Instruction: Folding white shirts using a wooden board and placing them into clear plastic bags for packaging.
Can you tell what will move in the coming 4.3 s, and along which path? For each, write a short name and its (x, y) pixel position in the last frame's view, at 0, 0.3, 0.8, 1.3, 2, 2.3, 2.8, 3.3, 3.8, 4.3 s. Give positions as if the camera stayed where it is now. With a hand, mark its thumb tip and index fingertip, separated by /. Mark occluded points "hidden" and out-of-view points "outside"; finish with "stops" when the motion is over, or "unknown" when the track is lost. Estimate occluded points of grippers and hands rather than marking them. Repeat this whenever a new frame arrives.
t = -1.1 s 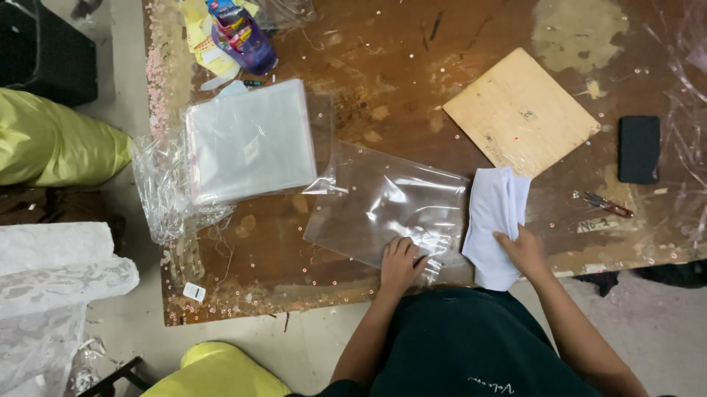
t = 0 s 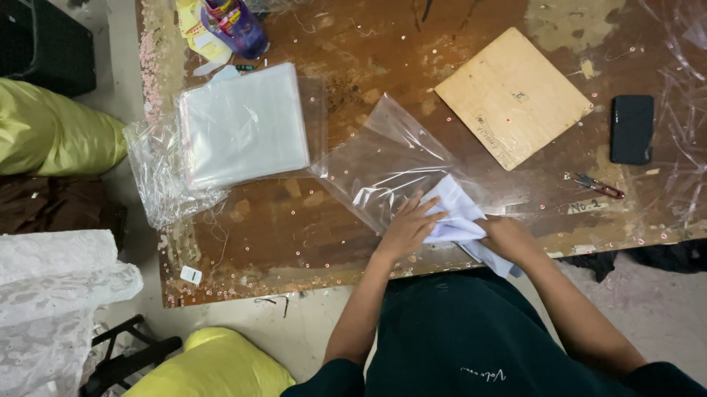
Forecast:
folded white shirt: (464, 221) (461, 221) (441, 211) (407, 190) (408, 198) (410, 189) (405, 190) (417, 172) (407, 146) (404, 158)
clear plastic bag: (400, 174) (386, 176) (424, 191) (408, 194) (413, 198) (411, 191) (409, 195) (423, 179) (413, 159) (411, 169)
left hand: (432, 223)/(447, 215) (410, 213)/(429, 204) (469, 244)/(484, 229) (478, 260)/(481, 225) (417, 244)/(405, 228) (389, 240)/(366, 235) (387, 211)/(381, 205) (426, 229)/(409, 210) (390, 232)/(370, 214) (388, 247)/(386, 244)
right hand: (478, 242)/(471, 231) (478, 239)/(472, 231) (450, 233)/(445, 223) (424, 208)/(420, 198) (415, 247)/(405, 232) (408, 257)/(392, 243) (444, 225)/(452, 200) (456, 234)/(449, 228) (468, 216)/(475, 191) (408, 257)/(406, 251)

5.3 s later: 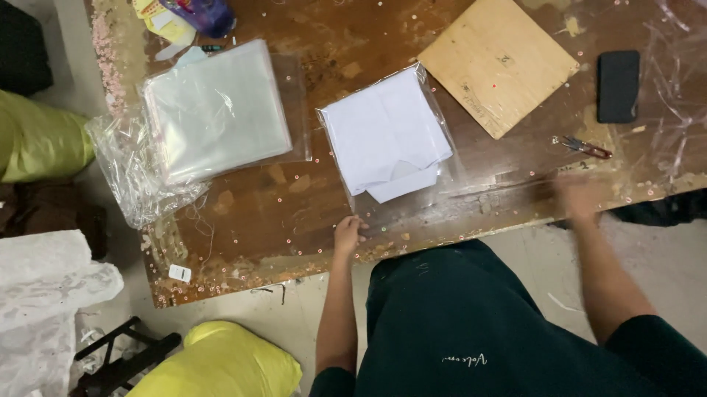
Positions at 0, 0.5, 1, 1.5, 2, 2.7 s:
folded white shirt: (386, 136) (386, 136) (390, 142) (399, 155) (396, 156) (375, 174)
clear plastic bag: (391, 146) (396, 152) (392, 146) (400, 155) (397, 158) (378, 173)
left hand: (356, 219)/(362, 219) (349, 227)/(346, 207) (362, 221)/(358, 222) (361, 211)/(343, 210) (411, 228)/(408, 205) (394, 220)/(393, 212)
right hand: (564, 195)/(564, 192) (517, 190)/(515, 178) (465, 185)/(464, 187) (467, 188)/(472, 183) (435, 223)/(428, 202) (411, 236)/(393, 227)

